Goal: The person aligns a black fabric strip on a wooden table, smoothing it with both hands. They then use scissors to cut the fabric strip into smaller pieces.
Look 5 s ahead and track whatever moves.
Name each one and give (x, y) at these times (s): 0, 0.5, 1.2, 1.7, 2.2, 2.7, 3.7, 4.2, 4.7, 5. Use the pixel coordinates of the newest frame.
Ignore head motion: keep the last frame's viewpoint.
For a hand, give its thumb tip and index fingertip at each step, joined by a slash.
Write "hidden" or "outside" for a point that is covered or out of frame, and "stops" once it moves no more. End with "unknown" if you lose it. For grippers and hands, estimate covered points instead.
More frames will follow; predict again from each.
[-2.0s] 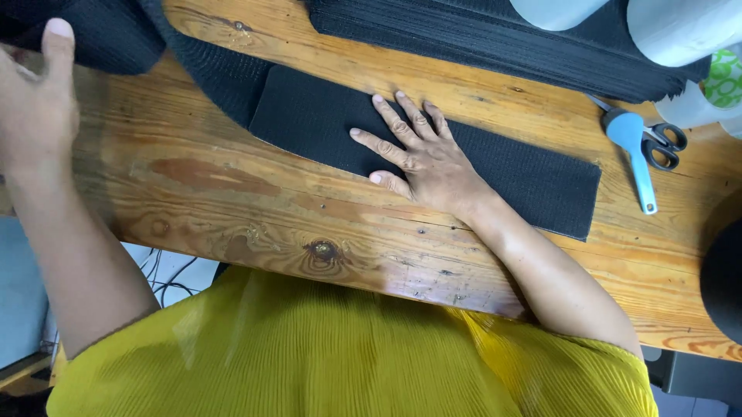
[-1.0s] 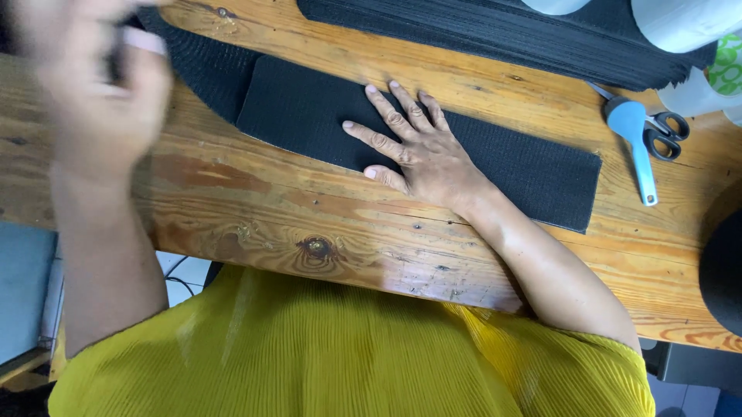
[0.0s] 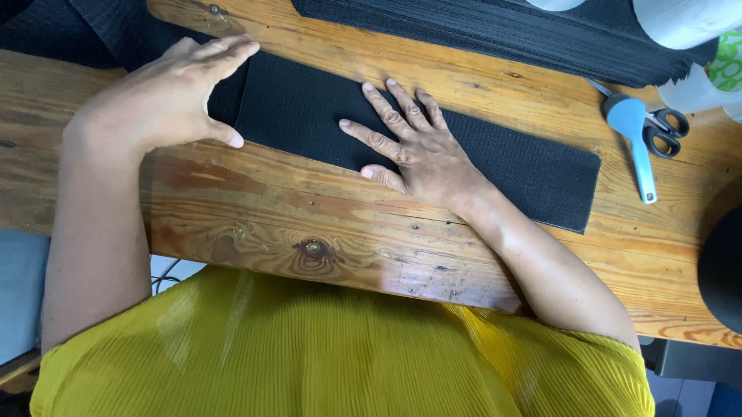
black fabric strip with embossed logo: (413, 141) (411, 142) (411, 142) (416, 147) (410, 145) (406, 145) (412, 141) (406, 135) stops
left hand: (236, 145)/(252, 39) (235, 146)/(256, 46) (250, 154)/(261, 59) (337, 165)/(362, 78) (342, 173)/(358, 82) (342, 173)/(356, 82) (342, 173)/(353, 79) (329, 170)/(344, 72) (367, 180)/(382, 73) (367, 176)/(381, 76)
right hand: (363, 171)/(343, 125) (363, 171)/(343, 125) (363, 172)/(343, 125) (363, 173)/(350, 118) (371, 183)/(359, 120) (395, 187)/(382, 127) (395, 182)/(385, 131) (384, 174)/(373, 122) (371, 175)/(376, 114) (477, 145)/(474, 98)

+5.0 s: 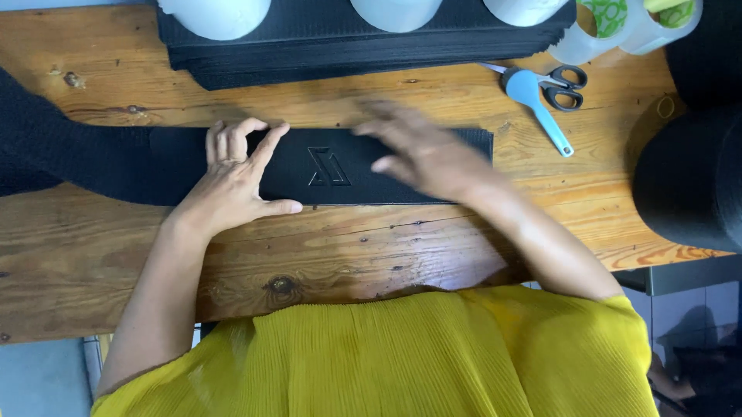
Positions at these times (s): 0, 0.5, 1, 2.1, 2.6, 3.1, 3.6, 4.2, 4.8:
left hand: (301, 212)/(285, 125) (299, 212)/(287, 125) (301, 212)/(287, 126) (301, 212)/(288, 127) (302, 213)/(289, 128) (299, 212)/(289, 128) (335, 218)/(320, 114) (432, 210)/(452, 156) (435, 204)/(451, 156)
right hand: (373, 167)/(359, 128) (497, 128)/(488, 116) (495, 128)/(492, 125) (484, 141)/(483, 128) (484, 141)/(483, 128) (486, 145)/(483, 130) (487, 142)/(481, 133) (483, 146)/(483, 130) (496, 137)/(486, 126)

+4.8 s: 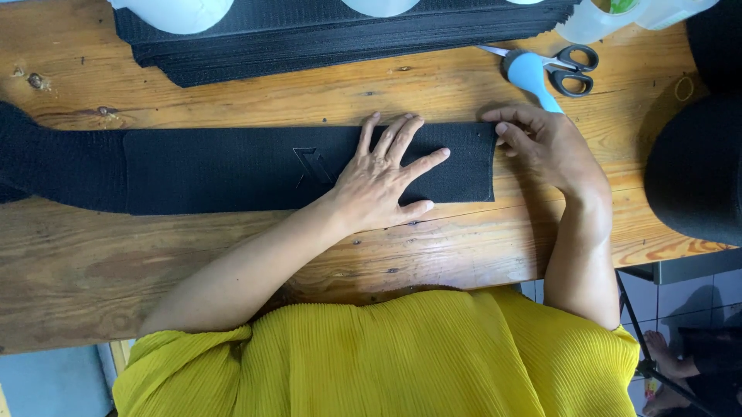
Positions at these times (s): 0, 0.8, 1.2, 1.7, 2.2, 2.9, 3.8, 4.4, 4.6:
right hand: (496, 130)/(485, 118) (509, 125)/(502, 122) (512, 134)/(503, 138) (512, 137)/(500, 145) (512, 137)/(499, 145) (511, 137)/(499, 145) (508, 139)/(499, 145) (499, 148)/(500, 131) (500, 150)/(498, 131)

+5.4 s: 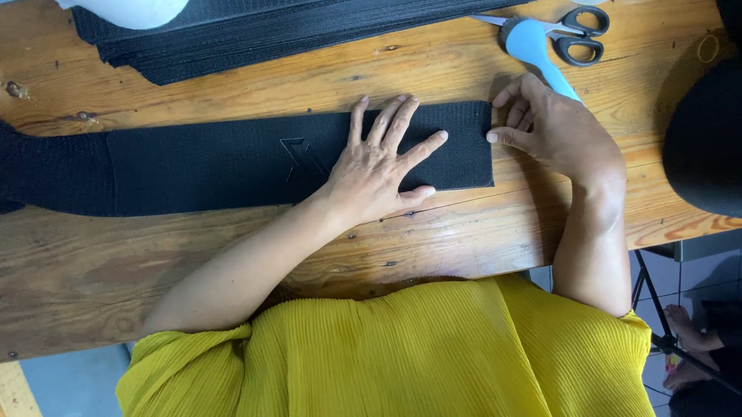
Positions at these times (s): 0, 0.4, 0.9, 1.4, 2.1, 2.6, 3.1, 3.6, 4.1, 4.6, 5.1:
right hand: (493, 140)/(501, 111) (502, 121)/(497, 105) (503, 103)/(498, 104) (488, 132)/(486, 96) (491, 149)/(478, 89) (492, 147)/(480, 104) (491, 140)/(477, 102) (499, 154)/(472, 99) (506, 124)/(481, 98) (503, 112)/(488, 100) (497, 123)/(484, 104)

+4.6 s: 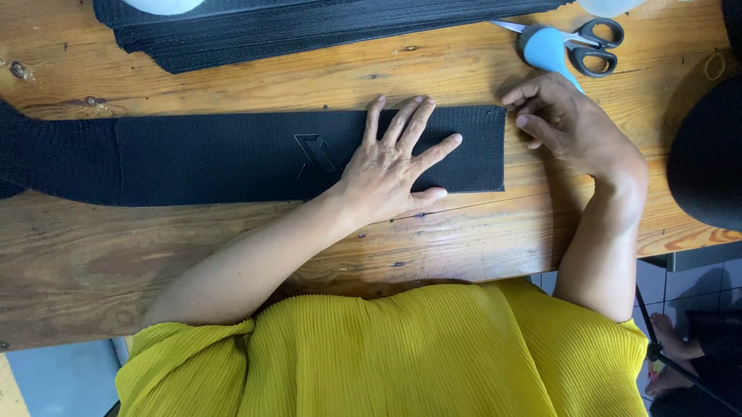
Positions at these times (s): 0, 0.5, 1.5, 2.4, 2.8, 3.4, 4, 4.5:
left hand: (442, 195)/(461, 135) (443, 194)/(462, 136) (443, 196)/(462, 136) (443, 196)/(463, 136) (442, 195)/(461, 136) (443, 195)/(461, 136) (446, 191)/(461, 132) (444, 190)/(441, 106)
right hand: (520, 118)/(506, 105) (513, 128)/(501, 109) (517, 124)/(500, 108) (506, 159)/(495, 109) (509, 149)/(497, 106) (505, 147)/(495, 109) (486, 124)/(480, 81) (444, 161)/(450, 86)

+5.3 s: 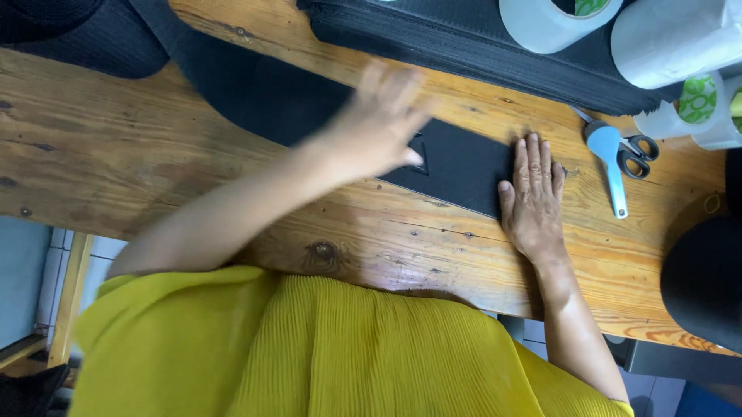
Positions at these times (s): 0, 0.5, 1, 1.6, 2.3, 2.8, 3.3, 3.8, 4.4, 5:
black fabric strip with embossed logo: (377, 137) (409, 140) (430, 149) (440, 147) (440, 149) (439, 149) (438, 149) (438, 148) (429, 142) (431, 144)
left hand: (415, 160)/(438, 97) (265, 79)/(270, 35) (284, 108)/(274, 61) (298, 121)/(311, 70) (307, 116)/(321, 74) (308, 121)/(317, 77) (307, 121)/(317, 78) (306, 124)/(313, 73) (298, 116)/(310, 66) (328, 160)/(329, 117)
right hand: (504, 183)/(521, 142) (527, 184)/(542, 144) (545, 182)/(556, 141) (554, 181)/(566, 141) (552, 180)/(566, 140) (551, 180)/(565, 140) (551, 180)/(565, 138) (552, 179)/(564, 139) (545, 174)/(557, 133) (538, 173)/(552, 133)

